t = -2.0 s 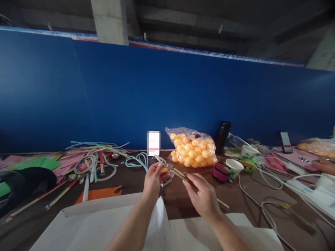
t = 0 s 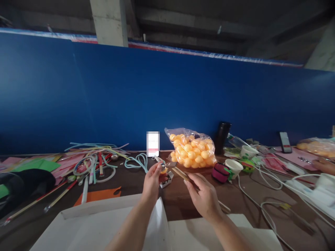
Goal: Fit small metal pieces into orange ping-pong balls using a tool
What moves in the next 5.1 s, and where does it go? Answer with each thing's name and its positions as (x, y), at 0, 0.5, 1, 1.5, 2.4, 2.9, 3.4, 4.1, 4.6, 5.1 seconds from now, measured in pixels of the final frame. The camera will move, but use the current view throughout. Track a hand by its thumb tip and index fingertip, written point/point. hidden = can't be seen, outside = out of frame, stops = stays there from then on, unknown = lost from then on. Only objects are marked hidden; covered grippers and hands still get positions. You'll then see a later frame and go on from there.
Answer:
wooden-handled hammer: (193, 183) (196, 187) (196, 201) (199, 200) (196, 208) stops
orange ping-pong ball with metal cap: (164, 171) (160, 167) (157, 168) (158, 168) (158, 168) (156, 169) stops
left hand: (162, 164)/(163, 162) (158, 163)/(159, 163) (155, 163)/(156, 163) stops
right hand: (188, 182)/(185, 174) (189, 184)/(185, 178) (187, 203)/(183, 200) (191, 201)/(185, 198) (188, 207)/(184, 202) (182, 181)/(178, 183) (164, 179)/(164, 180) (162, 178)/(162, 180) (162, 177)/(162, 179) (164, 176)/(164, 176)

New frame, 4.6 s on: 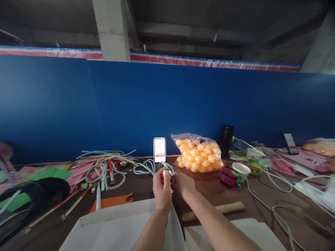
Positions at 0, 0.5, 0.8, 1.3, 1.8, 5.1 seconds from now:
orange ping-pong ball with metal cap: (165, 174) (165, 174) (165, 174) (165, 173) (167, 174) (180, 178)
left hand: (167, 172)/(165, 168) (167, 172)/(165, 168) (167, 172)/(165, 168) (167, 172)/(165, 168) (169, 172)/(167, 168) (177, 173)/(180, 171)
right hand: (171, 182)/(172, 184) (173, 181)/(174, 181) (171, 182)/(171, 181) (171, 180)/(172, 180) (184, 177)/(184, 179) (193, 177)/(192, 179)

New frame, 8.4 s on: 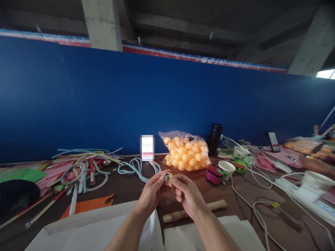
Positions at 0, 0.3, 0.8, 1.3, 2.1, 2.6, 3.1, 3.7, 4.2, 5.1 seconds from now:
wooden-handled hammer: (190, 213) (190, 213) (190, 213) (190, 213) (190, 213) (190, 213) (190, 213) (190, 213) (190, 213) (192, 206)
orange ping-pong ball with metal cap: (167, 179) (168, 179) (168, 180) (168, 180) (168, 180) (168, 180) (168, 180) (168, 181) (168, 180) (160, 175)
right hand: (173, 179)/(173, 181) (173, 179)/(173, 181) (173, 179)/(173, 181) (173, 180)/(173, 182) (173, 179)/(174, 183) (173, 179)/(174, 183) (173, 180)/(174, 183) (172, 180)/(174, 181) (172, 178)/(173, 178) (187, 212)/(183, 207)

